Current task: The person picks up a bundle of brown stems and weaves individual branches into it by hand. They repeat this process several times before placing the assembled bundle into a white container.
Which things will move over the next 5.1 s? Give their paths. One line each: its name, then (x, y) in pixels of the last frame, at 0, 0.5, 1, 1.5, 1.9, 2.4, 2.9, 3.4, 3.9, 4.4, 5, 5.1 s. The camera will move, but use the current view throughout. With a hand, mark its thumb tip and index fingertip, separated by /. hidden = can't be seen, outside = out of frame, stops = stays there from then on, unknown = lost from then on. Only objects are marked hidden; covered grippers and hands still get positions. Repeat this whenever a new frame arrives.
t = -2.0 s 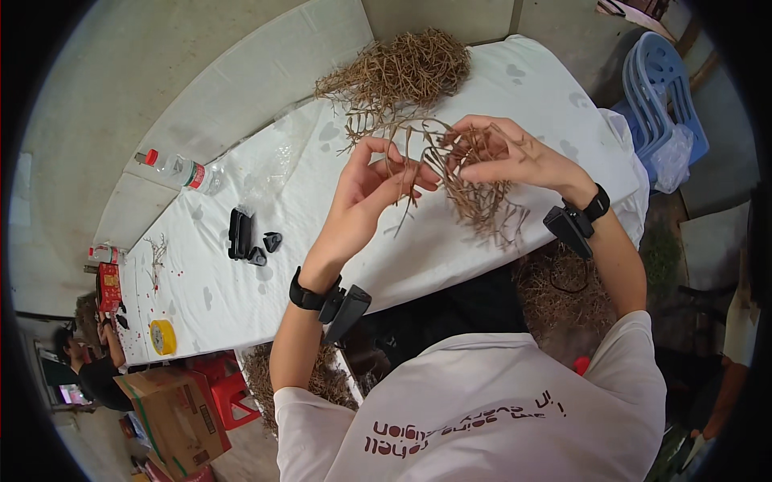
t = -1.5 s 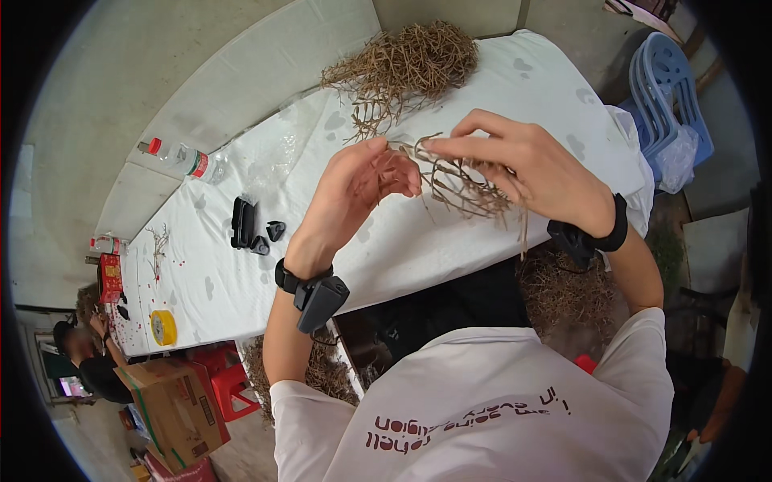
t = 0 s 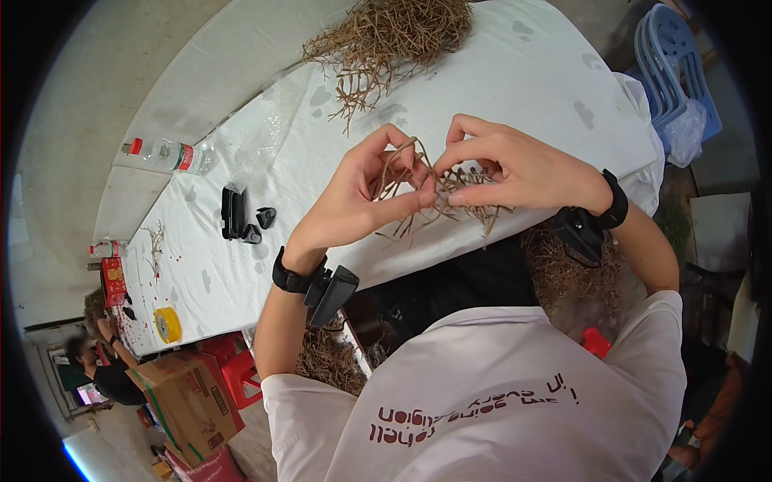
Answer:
branching brown stem cluster: (449, 193) (476, 220) (488, 237) (501, 246) (493, 237) (489, 235) (501, 247) (514, 254) (495, 212) (495, 207) (477, 211) (469, 219)
small bundle of short brown twigs: hidden hidden hidden hidden hidden hidden hidden (385, 254) (397, 219) (396, 195) (386, 178) (386, 174)
left hand: (431, 203)/(410, 168) (441, 212)/(438, 218) (437, 245)/(439, 240) (457, 253)/(453, 261) (456, 241)/(466, 231) (457, 247)/(435, 240) (453, 247)/(426, 251) (395, 248)/(374, 251) (447, 237)/(443, 214) (441, 198)/(434, 208) (433, 173)/(397, 186) (434, 174)/(398, 185)
right hand: (463, 201)/(452, 180) (458, 218)/(465, 203) (459, 235)/(468, 230) (466, 246)/(478, 227) (456, 232)/(474, 211) (454, 216)/(458, 202) (471, 232)/(475, 227) (493, 241)/(499, 233) (483, 187)/(462, 172) (493, 187)/(473, 152) (482, 195)/(462, 164) (473, 196)/(463, 166)

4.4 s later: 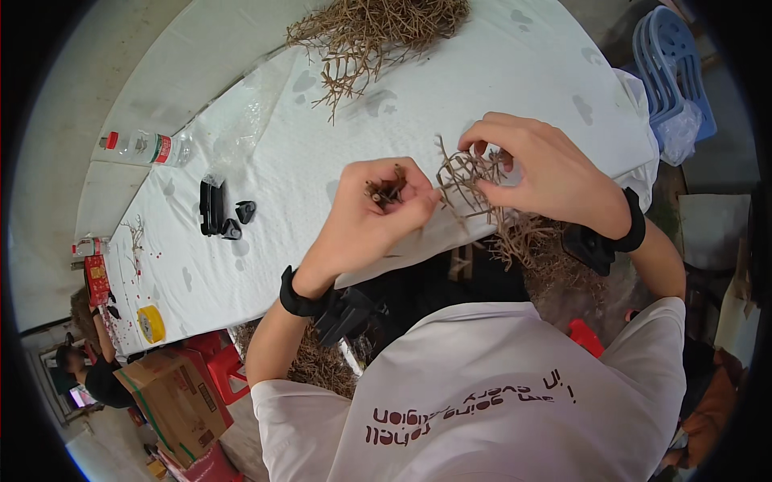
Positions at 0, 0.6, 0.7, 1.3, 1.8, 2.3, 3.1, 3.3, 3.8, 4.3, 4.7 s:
branching brown stem cluster: (492, 205) (473, 208) (464, 217) (458, 221) (474, 232) (479, 232) (505, 185) (476, 171) (448, 165) (452, 180) (451, 184)
small bundle of short brown twigs: (386, 190) (375, 171) (374, 167) (371, 169) (390, 199) (401, 197) (416, 205) (403, 173) (388, 173) (409, 200) (420, 204)
left hand: (435, 195)/(427, 204) (427, 167)/(387, 180) (427, 167)/(388, 180) (408, 176)/(382, 177) (417, 194)/(404, 189) (420, 189)/(396, 200) (478, 197)/(475, 206) (466, 163)/(467, 179) (454, 172)/(449, 174) (461, 218)/(456, 207) (459, 220)/(464, 205)
right hand: (489, 183)/(470, 144) (479, 191)/(457, 157) (469, 192)/(459, 159) (438, 182)/(417, 148) (441, 191)/(450, 198) (445, 189)/(468, 199) (506, 88)/(490, 117) (491, 102)/(479, 110) (455, 145)/(456, 136) (469, 218)/(468, 192) (482, 222)/(478, 203)

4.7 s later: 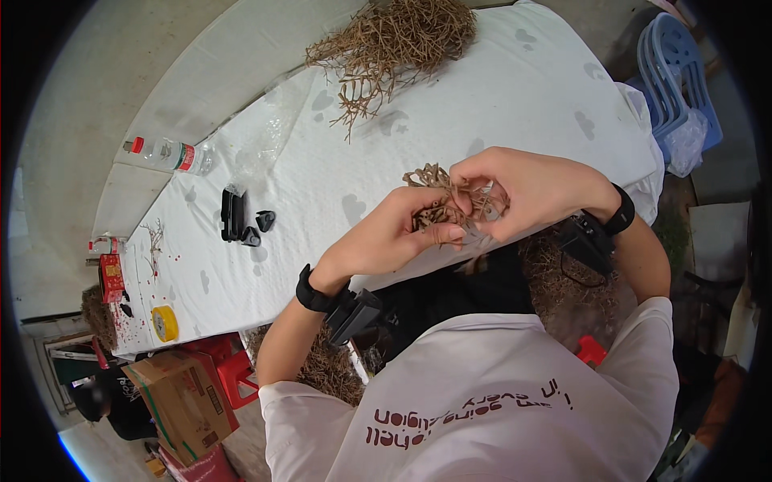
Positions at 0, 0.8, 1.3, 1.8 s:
branching brown stem cluster: (455, 199) (445, 189) (450, 204) (461, 154)
small bundle of short brown twigs: (427, 217) (424, 226) (418, 261) (345, 209)
left hand: (463, 232)/(467, 218) (452, 237)/(429, 229) (424, 262)/(408, 258) (395, 209)/(375, 219)
right hand: (483, 233)/(480, 216) (463, 226)/(471, 220) (480, 249)/(493, 236) (479, 159)/(480, 165)

